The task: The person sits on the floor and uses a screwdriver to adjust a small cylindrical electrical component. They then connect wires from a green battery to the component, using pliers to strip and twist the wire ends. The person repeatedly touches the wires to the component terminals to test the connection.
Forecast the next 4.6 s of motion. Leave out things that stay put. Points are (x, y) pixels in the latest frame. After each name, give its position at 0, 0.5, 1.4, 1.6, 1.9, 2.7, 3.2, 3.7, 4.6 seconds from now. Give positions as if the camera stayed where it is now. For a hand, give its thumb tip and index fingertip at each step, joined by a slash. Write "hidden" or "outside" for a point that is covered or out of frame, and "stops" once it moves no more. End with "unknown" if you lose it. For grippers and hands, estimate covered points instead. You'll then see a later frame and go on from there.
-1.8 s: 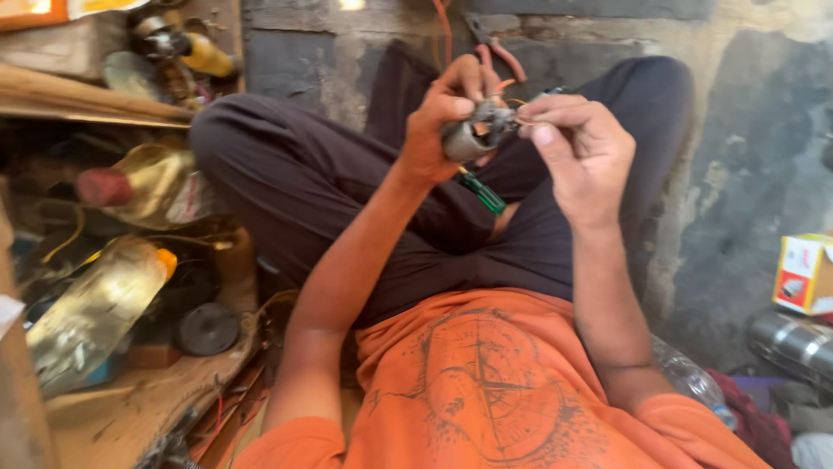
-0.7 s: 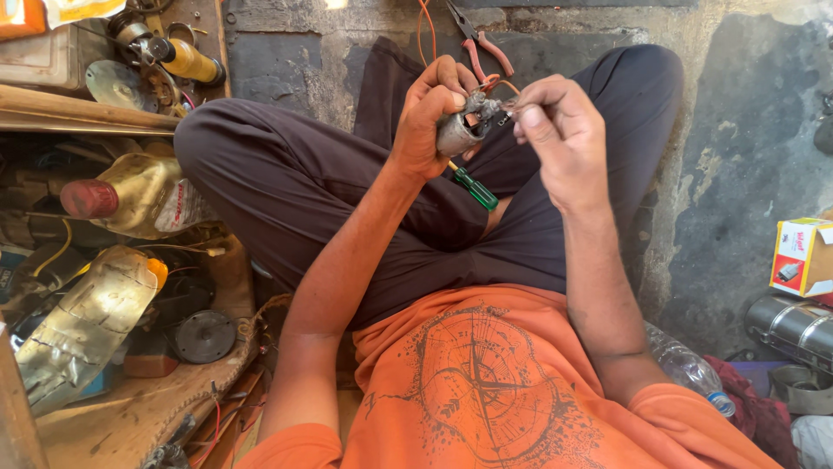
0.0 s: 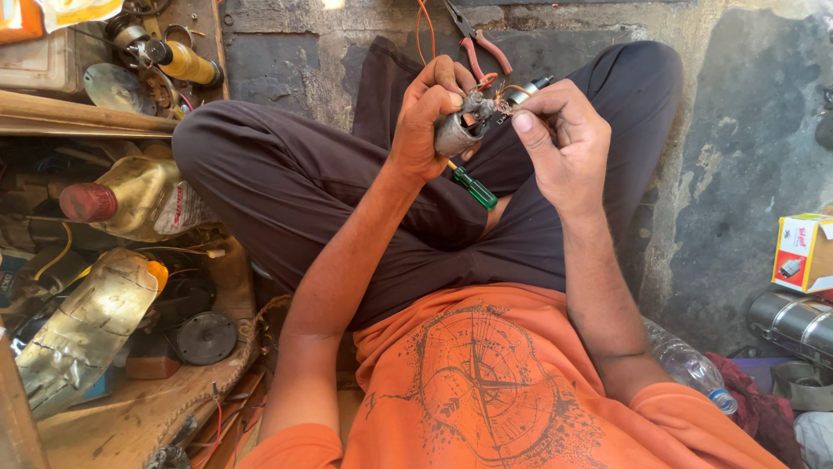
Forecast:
orange wire with bare end: (515, 89) (515, 90) (515, 90) (516, 90) (518, 107) stops
right hand: (520, 117)/(524, 114) (525, 114)/(528, 110) (526, 115)/(532, 111) (528, 120)/(531, 116) (565, 128)/(558, 121) (509, 136)/(508, 133) stops

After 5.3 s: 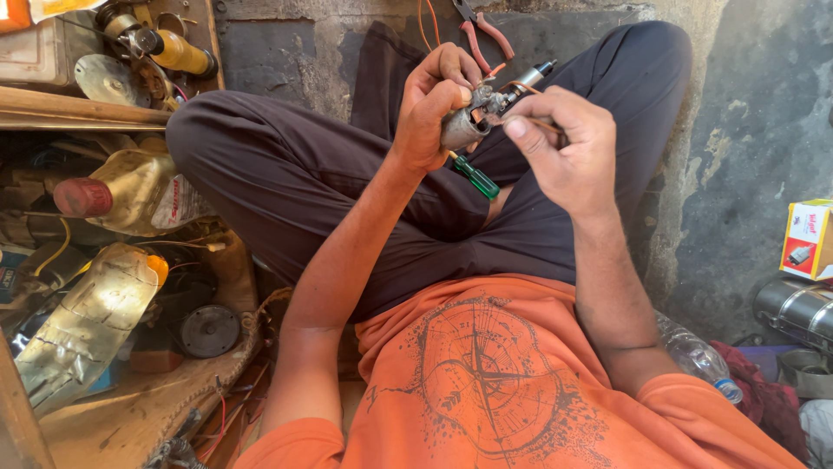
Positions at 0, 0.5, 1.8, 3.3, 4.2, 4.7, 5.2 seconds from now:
small cylindrical metal motor: (469, 120) (468, 119) (474, 87) (458, 67) (446, 37) (398, 29) (414, 66)
orange wire with bare end: (525, 86) (525, 88) (540, 85) (506, 87) (479, 117) (471, 127) (461, 123)
orange battery lead wire: (435, 23) (435, 24) (430, 35) outside outside outside outside
left hand: (462, 90)/(454, 87) (462, 90)/(453, 87) (502, 118)/(508, 74) (444, 54)/(449, 56) (438, 52)/(432, 5) outside (368, 30)/(401, 26)
right hand: (510, 123)/(511, 119) (506, 128)/(508, 123) (559, 96)/(558, 91) (545, 98)/(544, 86) (537, 105)/(535, 91) (527, 109)/(528, 96) (494, 116)/(495, 104)

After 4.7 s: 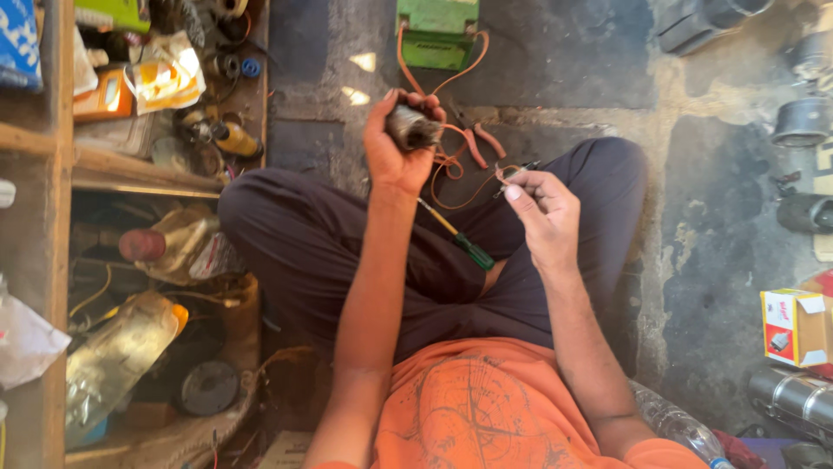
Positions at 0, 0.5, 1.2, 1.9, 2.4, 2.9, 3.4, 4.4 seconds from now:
small cylindrical metal motor: (411, 128) (422, 155) (414, 151) (413, 155) (415, 157) stops
orange wire with bare end: (466, 201) (458, 197) (456, 193) (486, 164) (492, 163) (497, 164) stops
orange battery lead wire: (407, 73) (422, 94) (425, 104) (427, 103) (431, 110) (436, 118) (437, 124) (438, 128)
left hand: (385, 91)/(399, 94) (387, 128)/(414, 126) (377, 134)/(404, 126) (383, 132)/(392, 135) (387, 135)/(395, 137) stops
right hand: (510, 188)/(511, 179) (484, 193)/(486, 184) (467, 200)/(469, 195) (452, 198)/(456, 194) stops

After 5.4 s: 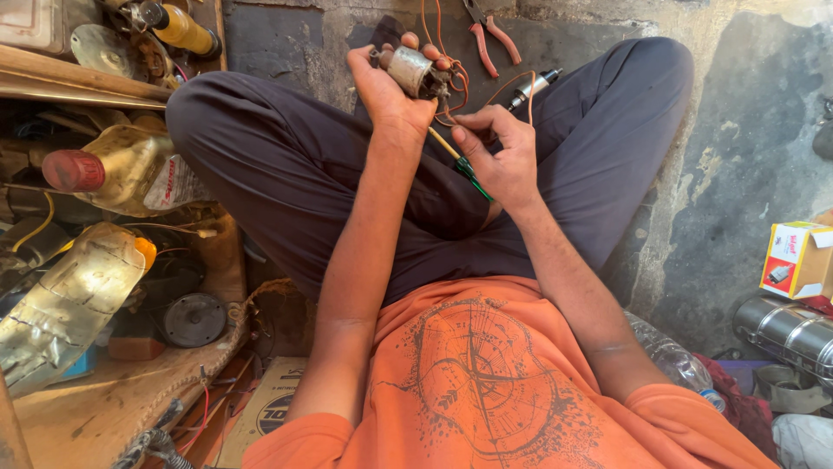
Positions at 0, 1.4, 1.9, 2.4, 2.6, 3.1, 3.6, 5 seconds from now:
orange battery lead wire: (439, 29) (444, 38) (443, 41) (445, 43) (445, 42) (445, 43) stops

